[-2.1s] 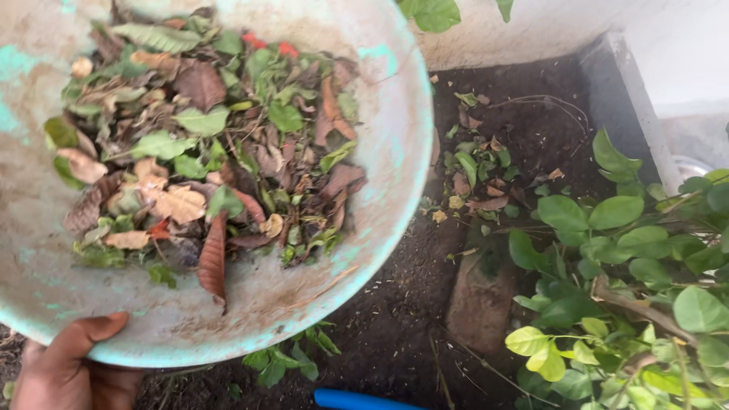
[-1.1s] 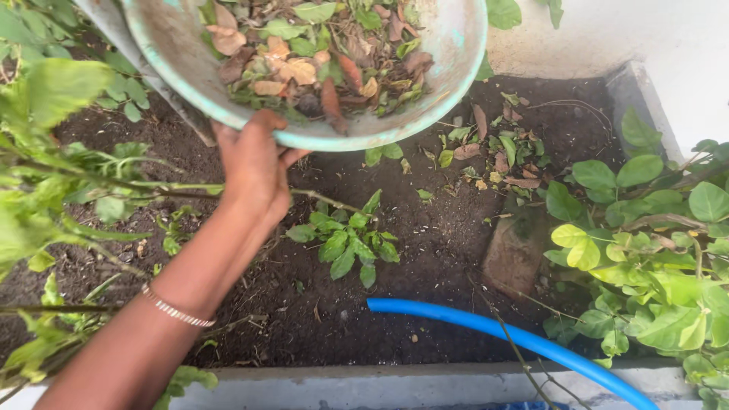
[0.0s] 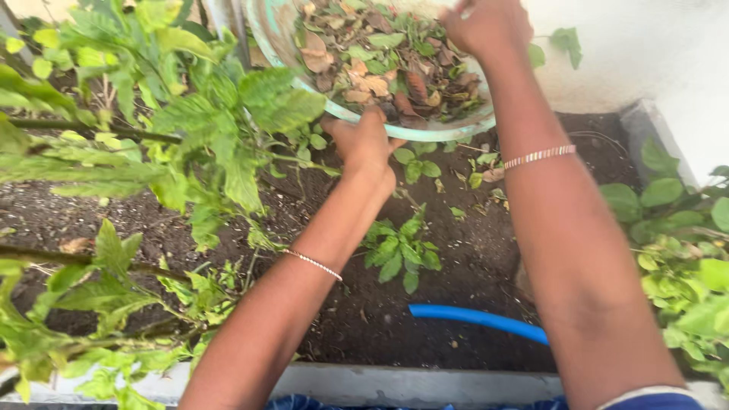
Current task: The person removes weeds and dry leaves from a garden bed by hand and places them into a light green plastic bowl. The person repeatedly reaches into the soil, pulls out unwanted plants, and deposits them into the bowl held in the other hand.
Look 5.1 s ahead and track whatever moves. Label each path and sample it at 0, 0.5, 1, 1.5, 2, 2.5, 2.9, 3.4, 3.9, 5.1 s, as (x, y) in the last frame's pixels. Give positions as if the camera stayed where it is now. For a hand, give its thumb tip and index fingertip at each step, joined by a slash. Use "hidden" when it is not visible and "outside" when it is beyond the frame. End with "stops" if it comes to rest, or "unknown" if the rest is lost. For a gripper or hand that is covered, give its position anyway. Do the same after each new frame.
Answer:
light green plastic bowl: (376, 51) (378, 62) (371, 74) (376, 76) (377, 74) (372, 89) (373, 93) (375, 92) (374, 93) (380, 88)
left hand: (379, 113)/(348, 108) (385, 123)/(340, 105) (466, 262)/(476, 236) (460, 181)/(442, 150) (504, 157)/(496, 111) (484, 132)/(469, 99) (425, 190)/(416, 153) (436, 169)/(446, 193) (422, 164)/(409, 155) (419, 169)/(416, 165)
right hand: (451, 19)/(477, 8) (482, 109)/(474, 111) (479, 103)/(476, 98) (471, 107)/(472, 95) (475, 101)/(473, 98) (460, 121)/(463, 120) (460, 129)/(457, 123) (461, 120)/(464, 122) (500, 111)/(479, 134) (458, 149)/(462, 146)

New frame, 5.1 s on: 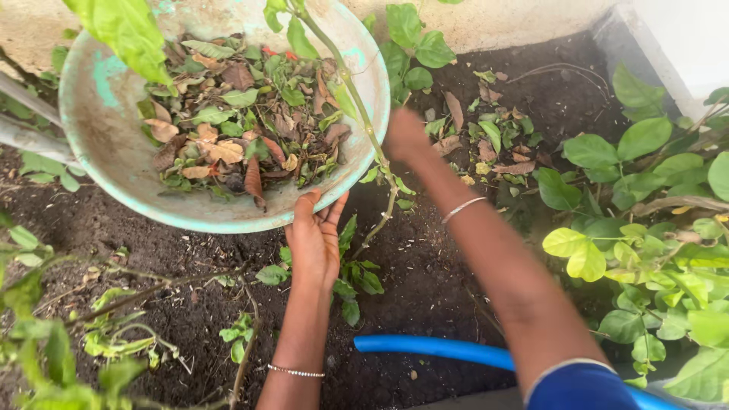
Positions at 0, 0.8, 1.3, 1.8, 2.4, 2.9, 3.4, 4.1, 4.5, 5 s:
light green plastic bowl: (226, 108) (227, 106) (224, 110) (226, 114) (224, 116) (240, 109) (236, 111) (230, 126) stops
left hand: (312, 192)/(314, 183) (307, 193)/(307, 185) (308, 195)/(308, 186) (310, 201)/(311, 190) (312, 199)/(312, 190) (337, 194)/(324, 178) (342, 199)/(321, 183) (331, 202)/(311, 194) (322, 199)/(310, 189) (318, 197)/(311, 191)
right hand: (383, 133)/(388, 127) (413, 79)/(421, 73) (407, 126)/(403, 94) (421, 128)/(402, 101) (429, 105)/(428, 83) (379, 104)/(375, 94) (456, 148)/(449, 143) (402, 213)/(396, 196) (418, 214)/(411, 208) (390, 112)/(389, 110)

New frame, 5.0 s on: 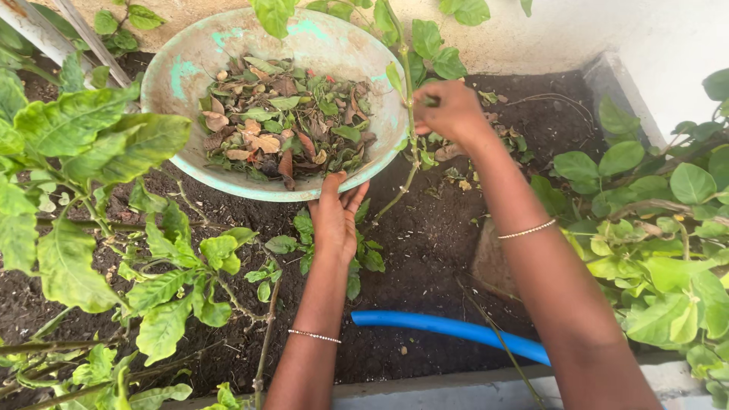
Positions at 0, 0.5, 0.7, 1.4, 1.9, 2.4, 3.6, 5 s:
light green plastic bowl: (275, 106) (292, 79) (302, 75) (412, 56) (442, 37) (416, 65) (271, 84) (269, 64)
left hand: (340, 175)/(330, 172) (357, 175)/(355, 160) (360, 170)/(365, 156) (365, 172)/(345, 147) (446, 197)/(443, 169) (342, 142)/(322, 132) (364, 170)/(339, 155) (392, 165)/(372, 146)
right hand: (409, 109)/(407, 108) (429, 68)/(433, 65) (460, 42)/(461, 39) (514, 106)/(505, 105) (534, 104)/(525, 97) (505, 121)/(497, 114) (481, 330)/(485, 320) (434, 132)/(442, 111)

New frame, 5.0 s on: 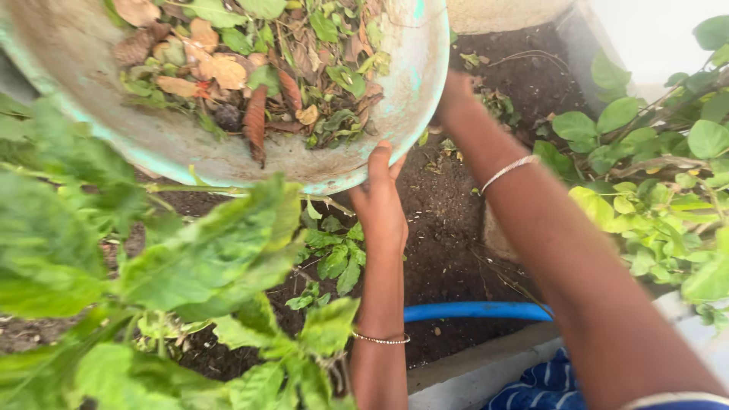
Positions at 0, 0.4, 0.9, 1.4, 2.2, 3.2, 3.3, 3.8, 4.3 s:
light green plastic bowl: (216, 51) (214, 58) (210, 94) (226, 88) (216, 84) (236, 94) (232, 93) (234, 81) (273, 68)
left hand: (382, 150)/(355, 131) (343, 160)/(322, 140) (270, 173)/(274, 168) (273, 169)/(277, 159) (275, 165)/(277, 149) (311, 174)/(303, 151) (314, 173)/(304, 150) (333, 170)/(318, 145) (366, 170)/(352, 146)
right hand: (416, 106)/(420, 82) (333, 141)/(330, 118) (307, 183)/(302, 166) (303, 133)/(312, 120) (289, 132)/(280, 122) (301, 138)/(302, 129) (311, 139)/(313, 132) (361, 115)/(363, 114) outside

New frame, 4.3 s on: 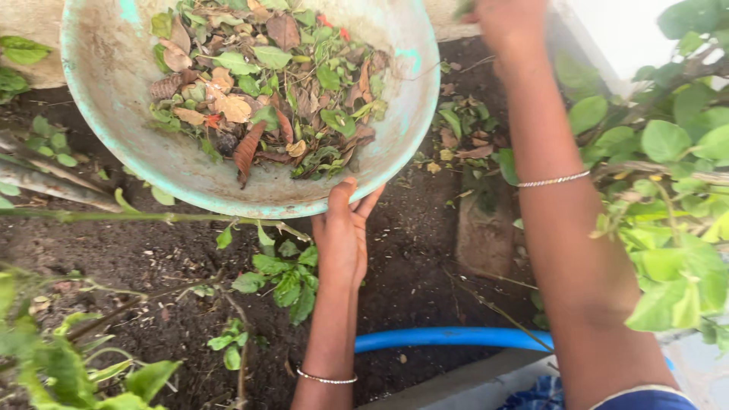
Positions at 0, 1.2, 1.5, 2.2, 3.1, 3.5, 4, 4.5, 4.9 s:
light green plastic bowl: (251, 82) (263, 96) (267, 97) (272, 104) (261, 106) (261, 102) (284, 86) (327, 54) (300, 79)
long reddish-brown dry leaf: (476, 151) (476, 151) (464, 158) hidden (355, 46) (310, 117) (319, 102) (350, 61) (324, 99)
left hand: (349, 184)/(335, 158) (350, 190)/(342, 176) (348, 191)/(333, 178) (347, 192)/(326, 181) (332, 194)/(313, 181) (334, 192)/(317, 178) (346, 182)/(329, 172) (329, 212)/(345, 222) (258, 193)/(256, 208)
right hand: outside (482, 174)/(474, 140) (478, 167)/(470, 150) (447, 126)/(448, 101) (403, 66)/(392, 52) (399, 82)/(413, 71) (420, 74)/(417, 66) (452, 54)/(449, 45) (423, 64)/(419, 50)

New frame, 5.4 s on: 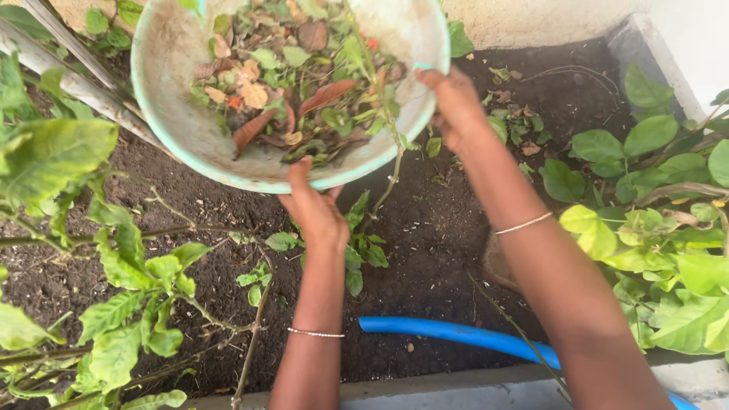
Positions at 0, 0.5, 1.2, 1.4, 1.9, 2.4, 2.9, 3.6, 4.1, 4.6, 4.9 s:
light green plastic bowl: (290, 71) (265, 86) (269, 57) (298, 47) (347, 46) (337, 76) (322, 69) (311, 93) (316, 93) (311, 95) (308, 97)
long reddish-brown dry leaf: (327, 96) (302, 112) (319, 64) (343, 44) (378, 49) (368, 93) (360, 79) (354, 105) (352, 105) (345, 110) (342, 110)
left hand: (305, 162)/(288, 157) (285, 163)/(257, 165) (319, 152)/(292, 145) (352, 159)/(289, 125) (415, 186)/(380, 167) (436, 179)/(414, 157) (422, 174)/(383, 146) (392, 171)/(393, 160) (389, 178)/(391, 169) (385, 177)/(386, 168) (383, 176)/(382, 166)
right hand: (419, 75)/(419, 68) (387, 91)/(386, 85) (419, 64)/(420, 44) (458, 41)/(454, 30) (488, 46)/(482, 30) (464, 87)/(462, 66) (449, 108)/(460, 83) (436, 123)/(449, 94) (439, 164)/(443, 154) (429, 171)/(427, 157) (458, 132)/(459, 129)

